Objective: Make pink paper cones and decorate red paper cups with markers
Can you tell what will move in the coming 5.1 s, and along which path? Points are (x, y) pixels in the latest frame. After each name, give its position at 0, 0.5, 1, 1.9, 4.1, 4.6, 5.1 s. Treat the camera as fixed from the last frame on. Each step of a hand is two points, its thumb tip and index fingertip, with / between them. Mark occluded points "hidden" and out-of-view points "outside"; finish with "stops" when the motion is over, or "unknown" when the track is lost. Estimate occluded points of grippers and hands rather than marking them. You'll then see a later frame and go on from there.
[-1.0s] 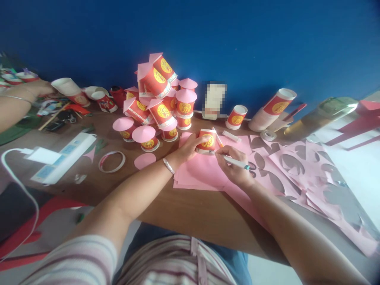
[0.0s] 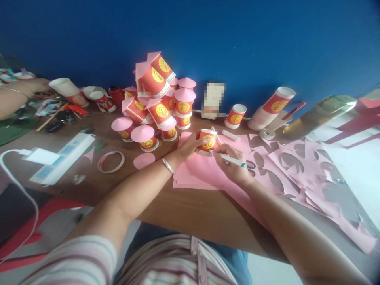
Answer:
white marker with green end: (232, 160) (232, 160) (232, 160) (239, 155) (233, 160) (234, 160) (229, 165)

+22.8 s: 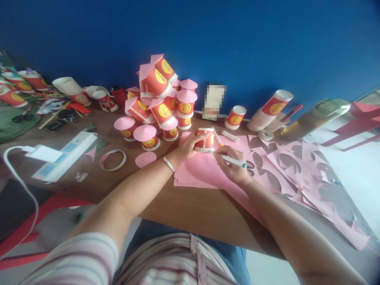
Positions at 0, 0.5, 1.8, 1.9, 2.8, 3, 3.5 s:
red paper cup with gold emblem: (205, 140) hidden (213, 153) stops
white marker with green end: (233, 161) (231, 154) (238, 148) (240, 148) (236, 141) (235, 141) (233, 139)
right hand: (216, 154)/(216, 157) (222, 146)/(221, 142) (231, 140)/(227, 135) stops

